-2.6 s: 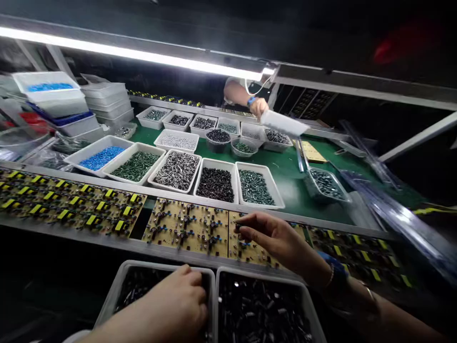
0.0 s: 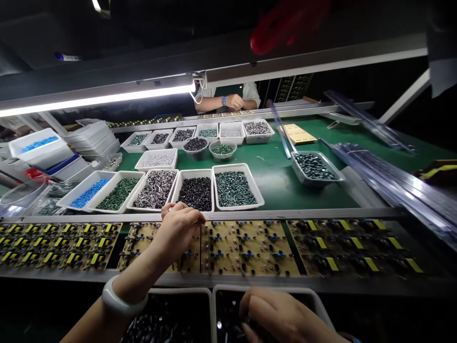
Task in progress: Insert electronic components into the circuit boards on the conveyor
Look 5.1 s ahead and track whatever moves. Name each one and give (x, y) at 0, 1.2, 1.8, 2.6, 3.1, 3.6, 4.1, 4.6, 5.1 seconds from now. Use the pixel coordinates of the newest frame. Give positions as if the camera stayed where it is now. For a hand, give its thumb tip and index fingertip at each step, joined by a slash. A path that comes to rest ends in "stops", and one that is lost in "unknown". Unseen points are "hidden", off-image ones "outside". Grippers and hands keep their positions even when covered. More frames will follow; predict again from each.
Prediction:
small black capacitor: (243, 319) (245, 261) (208, 225) hidden hidden hidden hidden hidden hidden
small black capacitor: hidden hidden hidden hidden (193, 266) (203, 233) (205, 234) hidden hidden
small black capacitor: hidden hidden hidden hidden hidden hidden hidden (234, 283) (216, 254)
left hand: (198, 220)/(205, 225) (216, 338)/(200, 337) outside (168, 300)/(181, 305) (190, 265)/(192, 264) (195, 234)/(203, 236) (193, 235)/(207, 239) (196, 240)/(210, 237) outside
right hand: (253, 320)/(244, 327) (248, 268)/(242, 260) (211, 228)/(210, 227) (228, 305)/(235, 300) outside/(237, 342) (243, 334)/(233, 337) (241, 328)/(217, 321) (235, 287)/(231, 277) (222, 259)/(216, 253)

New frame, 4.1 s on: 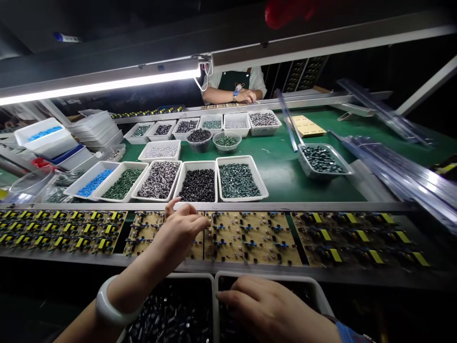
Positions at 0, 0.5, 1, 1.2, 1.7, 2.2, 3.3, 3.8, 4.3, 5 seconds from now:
small black capacitor: hidden (238, 269) (220, 242) (213, 233) (212, 230) (209, 229) hidden hidden hidden hidden
small black capacitor: hidden hidden hidden hidden hidden hidden hidden hidden (227, 258) (213, 246)
left hand: (197, 225)/(211, 228) (200, 228)/(214, 226) (217, 329)/(195, 338) (215, 333)/(197, 338) (203, 332)/(197, 332) (173, 277)/(185, 273) (203, 239)/(203, 242) (207, 243)/(204, 247) (203, 340)/(193, 339) (196, 332)/(185, 328)
right hand: (243, 311)/(220, 304) (238, 274)/(235, 264) (226, 247)/(220, 242) (219, 238)/(213, 235) (215, 232)/(213, 234) (221, 229)/(210, 232) (233, 317)/(234, 315) (230, 313)/(231, 308) (229, 261)/(227, 255) (215, 246)/(217, 249)

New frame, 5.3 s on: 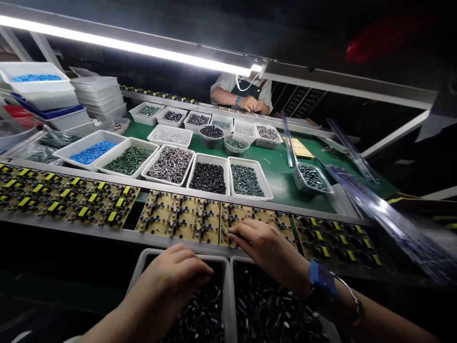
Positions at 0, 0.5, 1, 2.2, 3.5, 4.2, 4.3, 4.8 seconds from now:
small black capacitor: hidden (221, 254) (251, 234) (259, 236) hidden hidden hidden hidden
left hand: (204, 275)/(211, 277) (216, 254)/(224, 252) (247, 232)/(252, 237) (252, 231)/(261, 239) (224, 302)/(218, 298) (236, 296)/(229, 293) (231, 285)/(231, 286) (219, 253)/(229, 244)
right hand: (233, 234)/(232, 236) (240, 314)/(243, 302) (249, 309)/(248, 306) (269, 280)/(260, 273) (264, 241)/(261, 239) (257, 237)/(264, 241) (257, 237)/(265, 242) (261, 250)/(266, 254)

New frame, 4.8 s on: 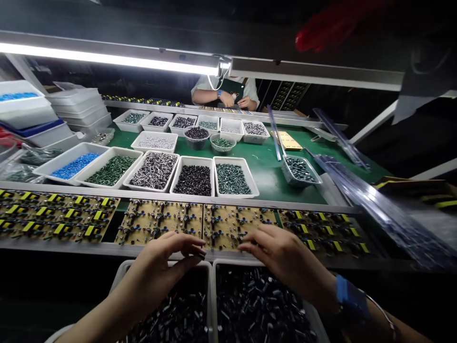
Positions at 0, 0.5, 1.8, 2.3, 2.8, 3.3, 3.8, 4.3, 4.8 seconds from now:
small black capacitor: (202, 252) (231, 223) hidden hidden hidden hidden hidden hidden hidden
small black capacitor: hidden hidden hidden (247, 242) (242, 233) (238, 224) (237, 223) (236, 221) hidden
left hand: (196, 258)/(205, 247) (228, 222)/(230, 223) (207, 244)/(224, 242) (202, 323)/(193, 326) (201, 324)/(193, 327) (198, 324)/(189, 330) (193, 317)/(187, 324) (189, 316)/(185, 327) (192, 257)/(199, 262)
right hand: (241, 249)/(247, 253) (230, 323)/(239, 316) (231, 318)/(233, 316) (251, 248)/(241, 234) (247, 233)/(243, 230) (243, 225)/(238, 227) (248, 222)/(240, 229) (245, 223)/(243, 229) (238, 224)/(229, 223)

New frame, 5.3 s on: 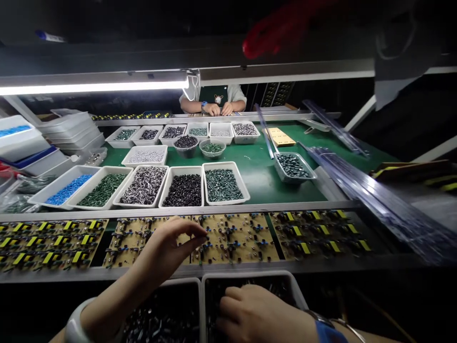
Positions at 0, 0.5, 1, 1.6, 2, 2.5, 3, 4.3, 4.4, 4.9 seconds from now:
small black capacitor: (206, 237) (216, 216) (218, 213) (219, 214) hidden hidden hidden hidden hidden hidden
small black capacitor: hidden hidden hidden hidden hidden hidden (235, 245) (223, 217) (224, 217) hidden
left hand: (201, 238)/(206, 236) (213, 215)/(219, 218) (215, 212)/(219, 216) (215, 213)/(220, 218) (213, 216)/(224, 216) (190, 326)/(181, 331) (192, 328)/(182, 338) unknown
right hand: outside/(232, 333) (223, 333)/(233, 327) (228, 327)/(230, 319) (228, 321)/(222, 314) (231, 314)/(229, 310) (225, 323)/(229, 316) (235, 245)/(234, 243) (223, 215)/(226, 219) (227, 219)/(229, 219) (233, 329)/(241, 326)

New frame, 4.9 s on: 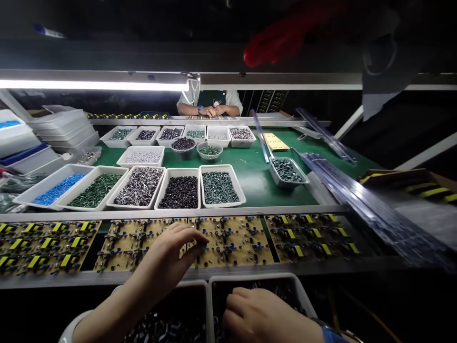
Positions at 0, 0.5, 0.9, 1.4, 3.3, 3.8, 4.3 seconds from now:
small black capacitor: (206, 244) (235, 220) (238, 216) (239, 217) hidden hidden hidden
small black capacitor: hidden (250, 293) (254, 289) (259, 283) (253, 222) (244, 217) hidden
left hand: (201, 246)/(208, 246) (231, 220)/(236, 220) (238, 214)/(239, 219) (237, 215)/(239, 218) unknown
right hand: (227, 332)/(235, 329) (254, 299)/(252, 300) (257, 294)/(254, 293) (262, 289)/(257, 290) (259, 226)/(254, 223) (257, 224)/(243, 220) (265, 218)/(241, 221)

